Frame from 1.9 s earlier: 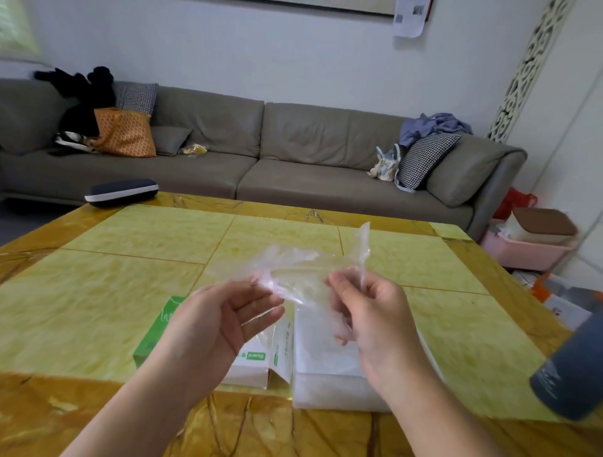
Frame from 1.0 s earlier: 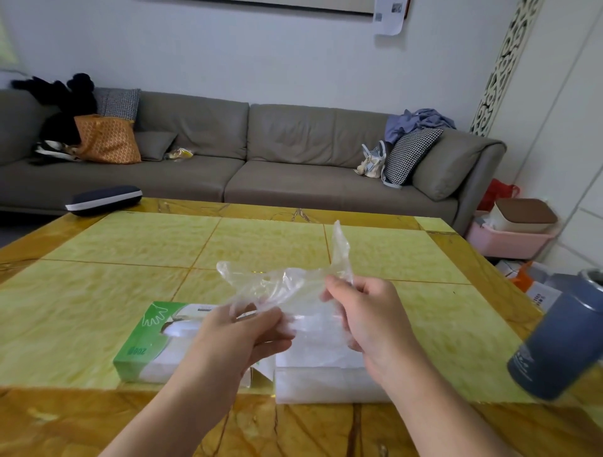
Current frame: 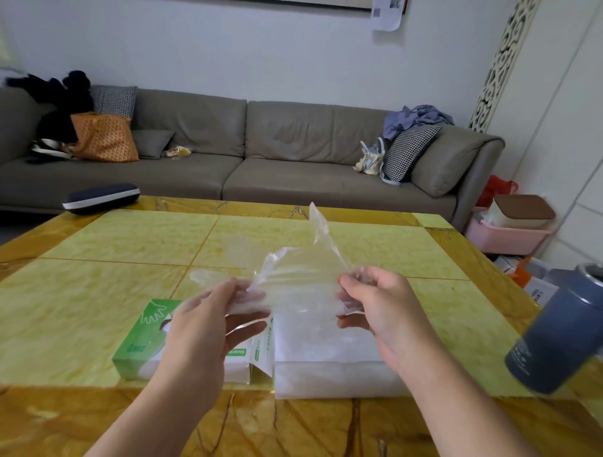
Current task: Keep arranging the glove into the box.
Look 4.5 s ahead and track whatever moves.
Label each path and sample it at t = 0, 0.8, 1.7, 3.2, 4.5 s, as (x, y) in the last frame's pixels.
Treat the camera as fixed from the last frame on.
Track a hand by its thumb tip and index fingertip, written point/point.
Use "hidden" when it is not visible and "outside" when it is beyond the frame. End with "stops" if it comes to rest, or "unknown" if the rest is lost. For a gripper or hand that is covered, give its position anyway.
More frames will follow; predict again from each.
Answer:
clear disposable plastic glove: (297, 275) (290, 344) (351, 335) (333, 352) hidden
left hand: (234, 284)/(252, 289) (252, 261)/(257, 259) (339, 368)/(338, 329) (311, 353)/(314, 318) (214, 285)/(223, 283)
right hand: (344, 282)/(340, 286) (339, 292)/(337, 299) (399, 309)/(402, 315) (337, 378)/(342, 336) (327, 284)/(332, 296)

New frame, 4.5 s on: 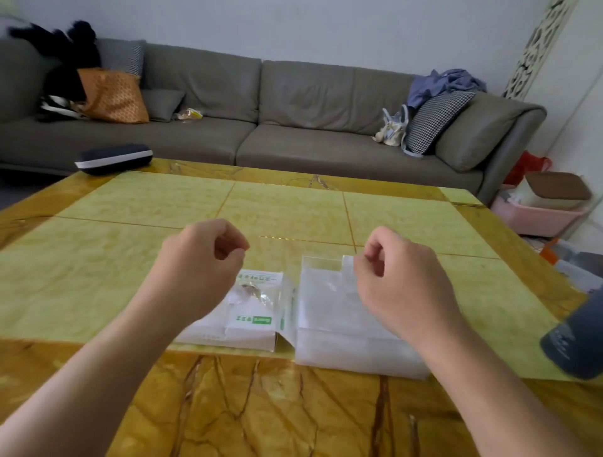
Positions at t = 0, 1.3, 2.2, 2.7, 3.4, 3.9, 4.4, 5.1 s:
clear disposable plastic glove: hidden (231, 238) (306, 238) (351, 261) (381, 307) (368, 320) (368, 326) (363, 326)
left hand: (240, 250)/(249, 247) (199, 246)/(213, 255) (238, 242)/(285, 242) (288, 248)/(290, 229) (367, 328)/(363, 293) (344, 318)/(361, 308) (357, 293)/(380, 285) (357, 348)/(355, 300)
right hand: (364, 254)/(369, 267) (277, 325)/(239, 307) (359, 228)/(351, 237) (410, 226)/(412, 256) (429, 290)/(426, 293) (396, 296)/(391, 285) (372, 342)/(372, 319) (388, 349)/(384, 327)

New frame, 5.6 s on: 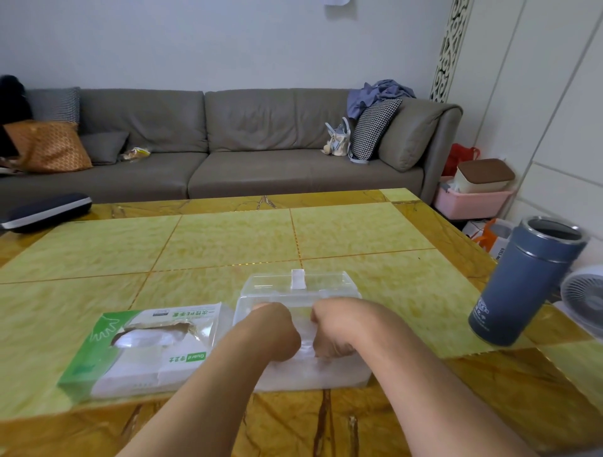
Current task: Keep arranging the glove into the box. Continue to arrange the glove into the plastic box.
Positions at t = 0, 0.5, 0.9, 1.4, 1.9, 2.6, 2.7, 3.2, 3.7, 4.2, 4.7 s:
clear disposable plastic glove: hidden hidden hidden hidden (165, 328) (174, 269) (193, 259) (219, 264) (233, 267) (257, 293) (293, 301)
left hand: (279, 332)/(276, 340) (269, 324)/(274, 316) (179, 302)/(186, 303) (165, 333)/(158, 341) (174, 314)/(164, 311) (136, 274)/(162, 275) (160, 278)/(191, 277) (188, 302)/(195, 304) (207, 306)/(206, 309) (211, 294)/(218, 295) (228, 273)/(228, 244)
right hand: (322, 356)/(319, 330) (339, 320)/(321, 312) (254, 294)/(233, 286) (184, 368)/(171, 356) (186, 373)/(169, 355) (197, 283)/(224, 254) (200, 277)/(224, 259) (241, 272)/(246, 286) (260, 266)/(264, 278) (298, 258)/(299, 283) (338, 274)/(349, 289)

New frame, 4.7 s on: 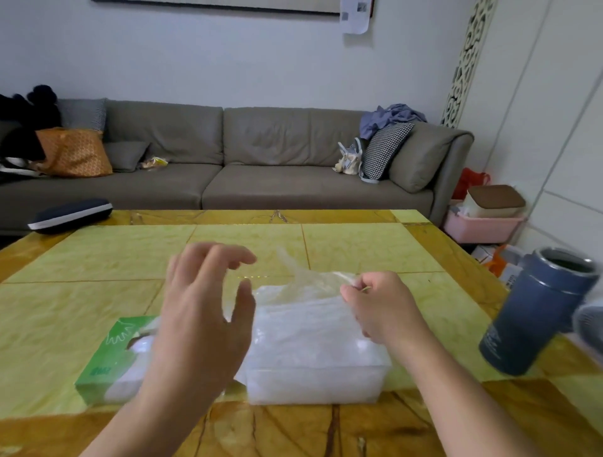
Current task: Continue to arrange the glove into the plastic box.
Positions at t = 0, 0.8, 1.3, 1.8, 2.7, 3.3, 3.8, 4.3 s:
clear disposable plastic glove: (306, 316) (332, 339) (308, 347) (313, 358) hidden hidden hidden hidden
clear disposable plastic glove: hidden hidden hidden hidden hidden hidden (178, 325) (166, 317)
left hand: (251, 285)/(253, 258) (313, 364)/(312, 333) (306, 367)/(310, 331) (287, 353)/(282, 315) (200, 313)/(208, 314) (178, 329)/(168, 343) (169, 338)/(166, 328) (136, 276)/(151, 277)
right hand: (352, 291)/(361, 307) (380, 320)/(376, 308) (327, 363)/(320, 332) (324, 372)/(315, 341) (282, 318)/(258, 304) (199, 369)/(182, 356) (201, 372)/(183, 350) (207, 373)/(186, 356)

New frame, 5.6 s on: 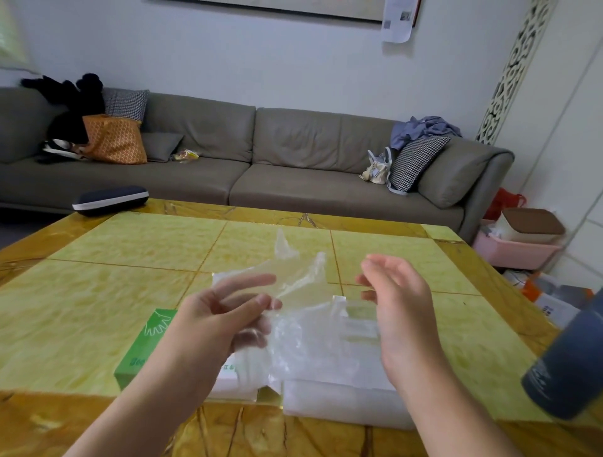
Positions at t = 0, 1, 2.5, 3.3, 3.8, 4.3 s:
clear disposable plastic glove: (300, 306) (331, 309) (374, 353) (355, 357) (352, 367) (359, 358)
left hand: (266, 305)/(276, 283) (282, 301)/(291, 270) (367, 376)/(363, 341) (346, 350)/(357, 323) (327, 376)/(325, 339) (333, 362)/(344, 334)
right hand: (364, 262)/(366, 261) (384, 266)/(362, 294) (417, 331)/(421, 336) (379, 377)/(361, 343) (371, 387)/(359, 343) (399, 366)/(367, 346)

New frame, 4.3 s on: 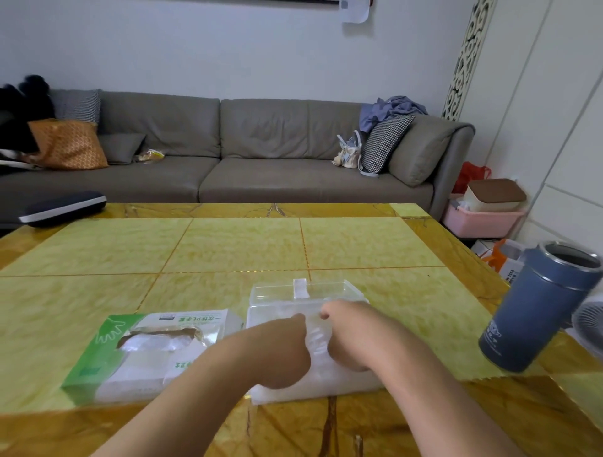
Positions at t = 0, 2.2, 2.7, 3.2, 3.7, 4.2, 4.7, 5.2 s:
clear disposable plastic glove: hidden (163, 276) (193, 310) (241, 336) (290, 281) (318, 339) (328, 339) (321, 340)
right hand: (355, 343)/(328, 327) (206, 281)/(225, 293) (229, 293)/(243, 312) (279, 272)/(280, 277) (357, 261)/(361, 267) (353, 298)/(363, 308) (376, 317)/(372, 315) (334, 342)/(339, 319)

